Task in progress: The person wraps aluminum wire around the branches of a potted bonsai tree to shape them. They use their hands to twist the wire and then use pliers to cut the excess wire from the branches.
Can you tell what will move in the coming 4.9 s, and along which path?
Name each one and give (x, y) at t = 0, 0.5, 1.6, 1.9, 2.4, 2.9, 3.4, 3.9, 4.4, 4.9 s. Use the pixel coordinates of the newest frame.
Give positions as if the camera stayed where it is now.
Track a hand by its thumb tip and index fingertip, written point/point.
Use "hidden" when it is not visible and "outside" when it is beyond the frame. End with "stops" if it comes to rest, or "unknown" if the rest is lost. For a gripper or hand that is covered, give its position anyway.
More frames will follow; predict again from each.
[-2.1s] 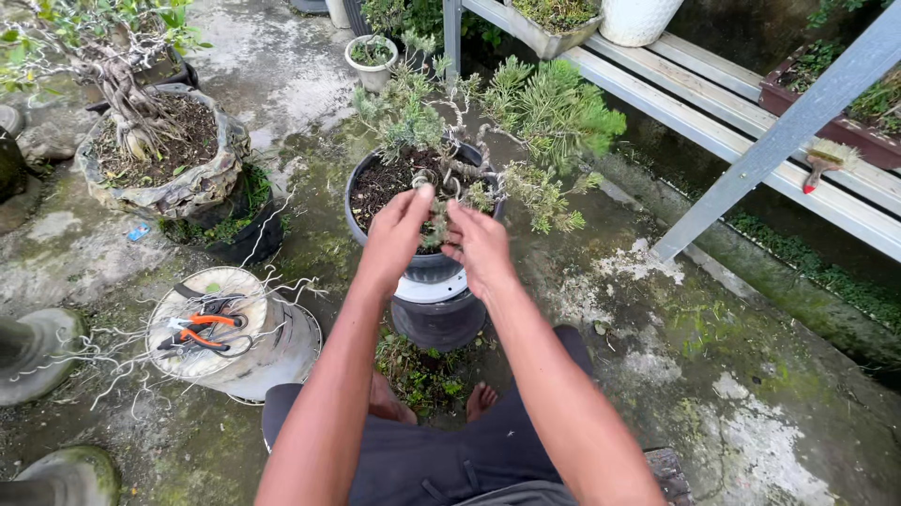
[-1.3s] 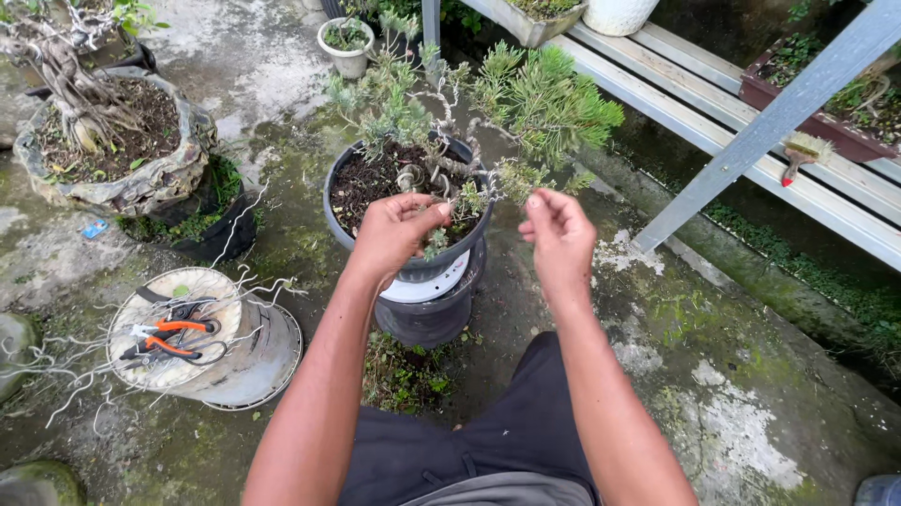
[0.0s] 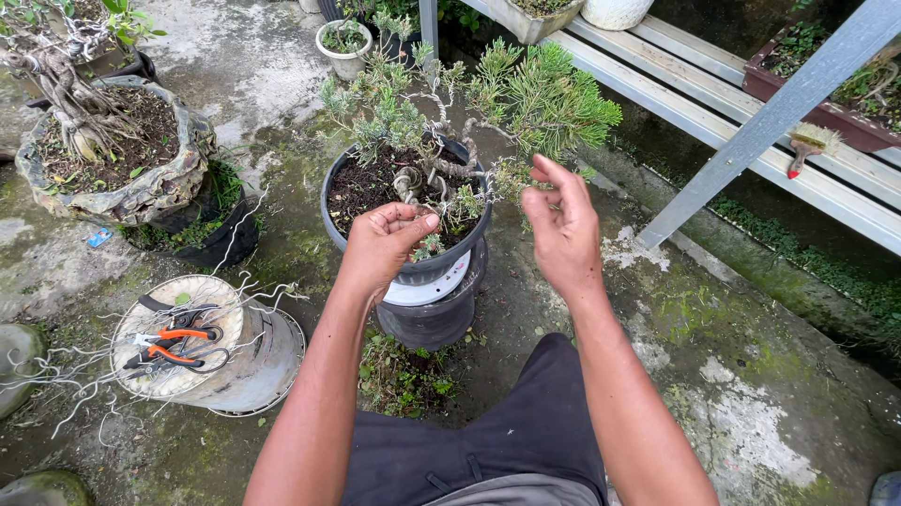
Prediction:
left hand: (435, 217)/(427, 215) (439, 219)/(430, 215) (438, 222)/(430, 214) (443, 221)/(437, 211) (448, 213)/(448, 208) (450, 208)/(449, 202) (429, 189)/(445, 207) (454, 227)/(443, 223) (452, 223)/(445, 217) (416, 233)/(436, 209)
right hand: (534, 191)/(539, 159) (499, 230)/(495, 220) (497, 155)/(486, 154) (457, 206)/(450, 194) (455, 212)/(454, 206) (451, 218)/(459, 229) (463, 189)/(455, 185) (452, 205)/(445, 208) (451, 204)/(448, 219) (456, 204)/(452, 212)

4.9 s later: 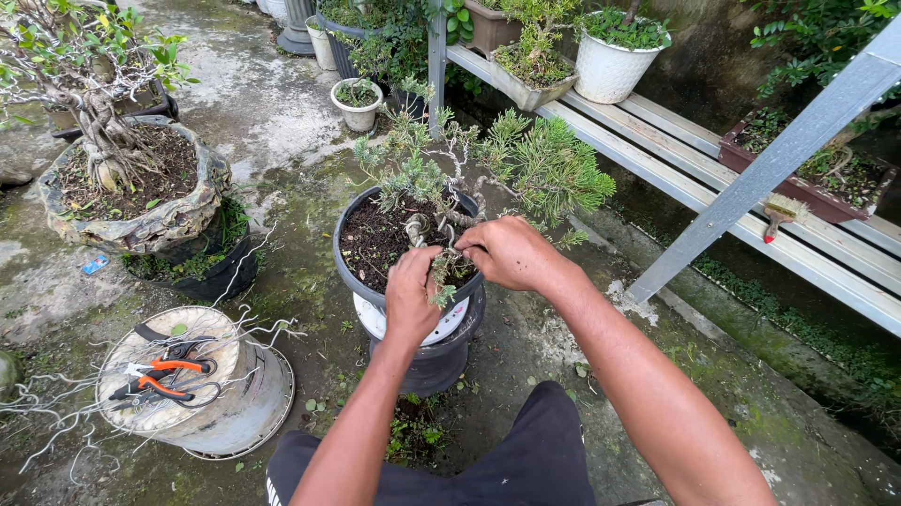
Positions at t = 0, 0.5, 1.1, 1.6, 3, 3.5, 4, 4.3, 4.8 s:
left hand: (423, 274)/(443, 253) (431, 246)/(443, 247) (456, 245)/(442, 258) (474, 239)/(451, 260) (450, 264)/(447, 251) (457, 256)/(459, 260) (449, 245)/(451, 244) (464, 253)/(461, 252) (455, 248)/(454, 248)
right hand: (465, 249)/(460, 256) (466, 246)/(462, 251) (472, 242)/(467, 251) (472, 241)/(466, 254) (472, 243)/(466, 246) (480, 239)/(467, 241) (480, 243)/(467, 242) (482, 245)/(464, 236) (489, 260)/(484, 244)

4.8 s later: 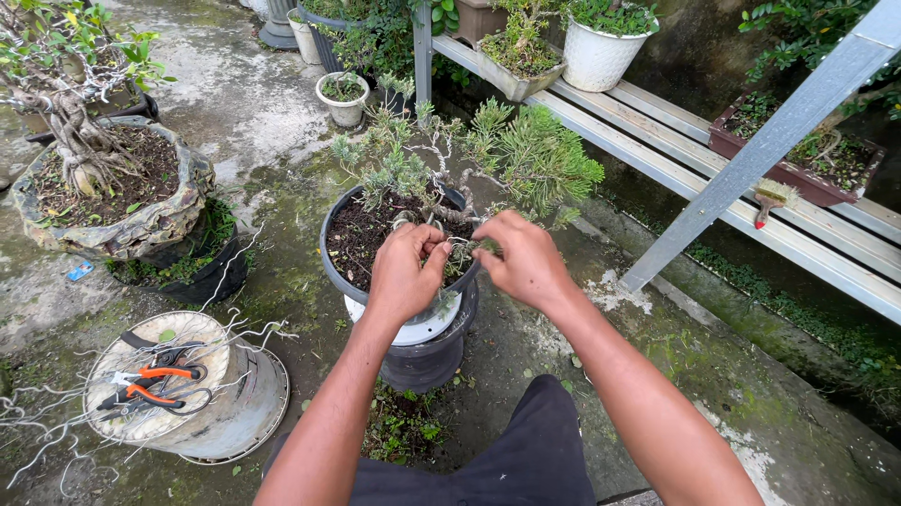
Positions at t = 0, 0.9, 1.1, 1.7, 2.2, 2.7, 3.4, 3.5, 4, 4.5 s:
left hand: (445, 247)/(444, 247) (451, 276)/(455, 278) (462, 278)/(461, 272) (463, 261)/(458, 253) (456, 265)/(456, 255) (467, 246)/(460, 255) (451, 264)/(452, 252) (449, 262)/(450, 249) (456, 257)/(459, 239) (453, 256)/(458, 249)

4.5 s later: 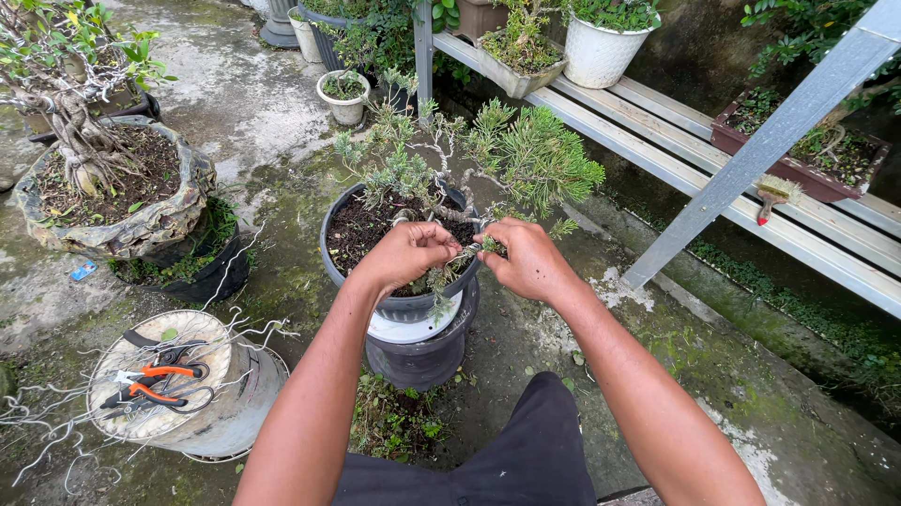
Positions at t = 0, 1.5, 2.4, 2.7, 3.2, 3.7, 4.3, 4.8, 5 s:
right hand: (485, 253)/(479, 247) (482, 254)/(480, 250) (456, 257)/(459, 254) (457, 260)/(465, 261) (478, 276)/(464, 271) (495, 279)/(465, 268) (497, 281)/(464, 268) (492, 278)/(471, 267) (491, 276)/(476, 262)

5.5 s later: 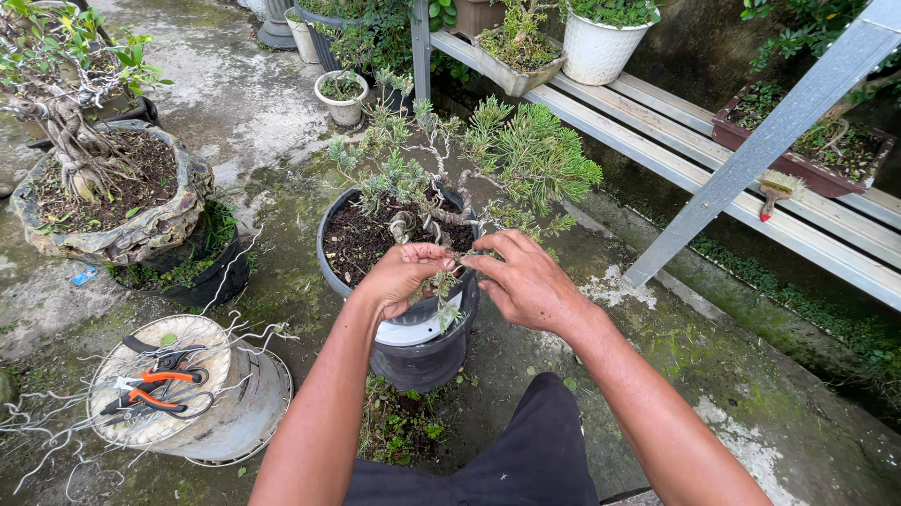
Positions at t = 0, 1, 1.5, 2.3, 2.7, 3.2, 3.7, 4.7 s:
short piece of aluminum wire: (459, 260) (475, 234) (477, 248) (477, 248) (477, 249) (482, 243) (484, 242) (490, 301)
left hand: (457, 268)/(454, 259) (475, 240)/(468, 223) (463, 246)/(455, 222) (468, 248)/(466, 250) (466, 247)/(468, 249) (467, 242)/(472, 242) (465, 249)/(469, 244) (459, 245)/(458, 253)
right hand: (482, 283)/(468, 266) (493, 274)/(479, 238) (487, 260)/(485, 253) (484, 260)/(485, 255) (486, 259)/(485, 254) (494, 250)/(493, 247) (494, 238)/(496, 244) (495, 319)/(497, 323)

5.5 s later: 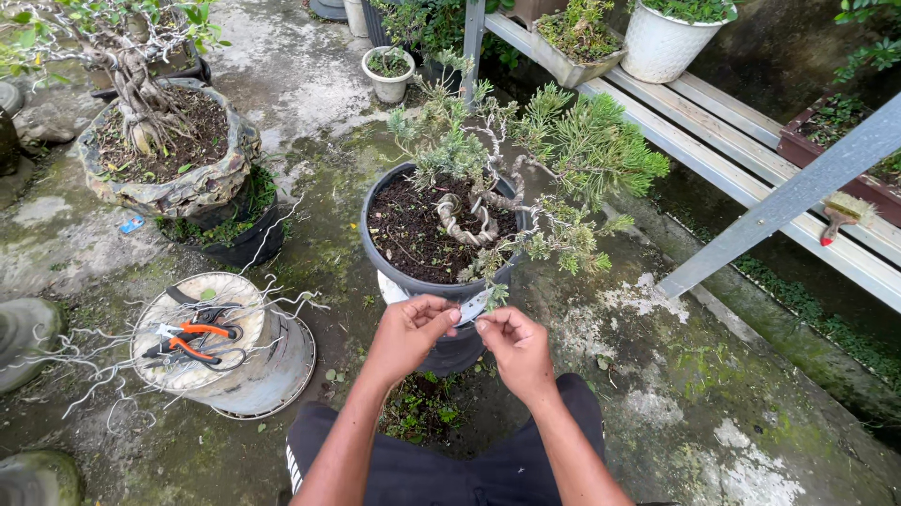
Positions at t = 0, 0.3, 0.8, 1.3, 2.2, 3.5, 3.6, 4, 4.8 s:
short piece of aluminum wire: (470, 319) (453, 346) (414, 369) (210, 372) hidden hidden hidden hidden hidden
left hand: (459, 314)/(458, 308) (445, 339)/(431, 354) (407, 343)/(409, 353) (208, 381)/(205, 378) (358, 229)/(364, 236) (490, 260)/(495, 244) (490, 260)/(496, 245) (480, 224)/(493, 241) (473, 263)/(474, 256)
right hand: (481, 324)/(480, 322) (462, 354)/(464, 359) (415, 379)/(420, 385) (448, 437)/(448, 438) (478, 438)/(477, 439) (495, 255)/(498, 261) (494, 255)/(497, 260) (498, 266)/(503, 276) (515, 249)/(514, 239)

